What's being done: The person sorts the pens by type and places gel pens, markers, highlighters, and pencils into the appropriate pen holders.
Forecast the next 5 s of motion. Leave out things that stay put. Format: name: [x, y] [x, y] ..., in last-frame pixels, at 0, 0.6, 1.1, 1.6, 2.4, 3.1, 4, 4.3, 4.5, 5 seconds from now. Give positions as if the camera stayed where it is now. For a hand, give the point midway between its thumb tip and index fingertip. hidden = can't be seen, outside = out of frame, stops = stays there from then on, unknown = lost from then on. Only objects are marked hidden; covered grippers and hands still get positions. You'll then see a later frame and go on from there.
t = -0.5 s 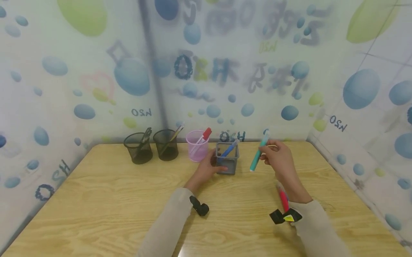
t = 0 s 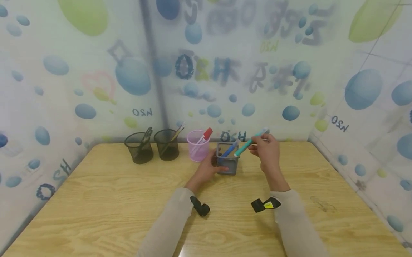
teal marker: [251, 143] [235, 149] [230, 153] stops
right hand: [252, 137] [241, 141] [235, 145] [235, 145] [236, 144] [246, 153] [272, 173] [276, 179] [278, 183] [275, 188]

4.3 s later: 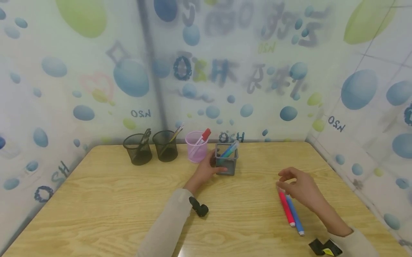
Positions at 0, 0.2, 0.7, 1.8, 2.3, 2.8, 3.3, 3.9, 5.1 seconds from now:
pink-red marker: [285, 206] [285, 206] [282, 205] [280, 208] [280, 200] [269, 176] [257, 156] [247, 144] [229, 157]
right hand: [274, 179] [276, 182] [273, 188] [266, 196] [268, 184] [266, 161] [260, 144] [253, 136] [234, 148]

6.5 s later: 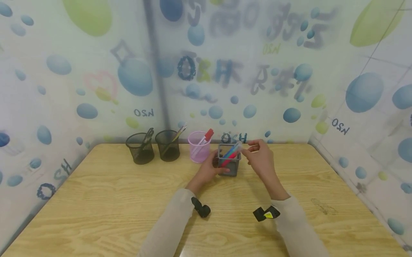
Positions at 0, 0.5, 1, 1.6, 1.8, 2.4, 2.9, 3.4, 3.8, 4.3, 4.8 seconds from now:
blue marker: [295, 211] [295, 211] [295, 211] [295, 211] [295, 211] [295, 214] [296, 215] [294, 210] [288, 201] [277, 181] [267, 161]
right hand: [241, 147] [251, 158] [270, 169] [282, 189] [282, 192] [283, 199] [284, 201] [284, 196] [281, 186] [278, 167] [272, 152]

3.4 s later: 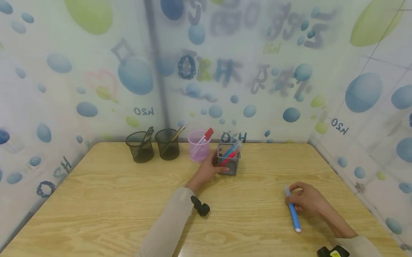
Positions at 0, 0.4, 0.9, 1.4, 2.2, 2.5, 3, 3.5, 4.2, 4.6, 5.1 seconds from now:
blue marker: [293, 209] [287, 200] [277, 180] [267, 160] [252, 145] [246, 148] [234, 156] [233, 158] [233, 159] [233, 158] [234, 153]
right hand: [283, 195] [280, 185] [277, 166] [271, 151] [257, 138] [250, 142] [239, 149] [237, 150] [235, 160] stops

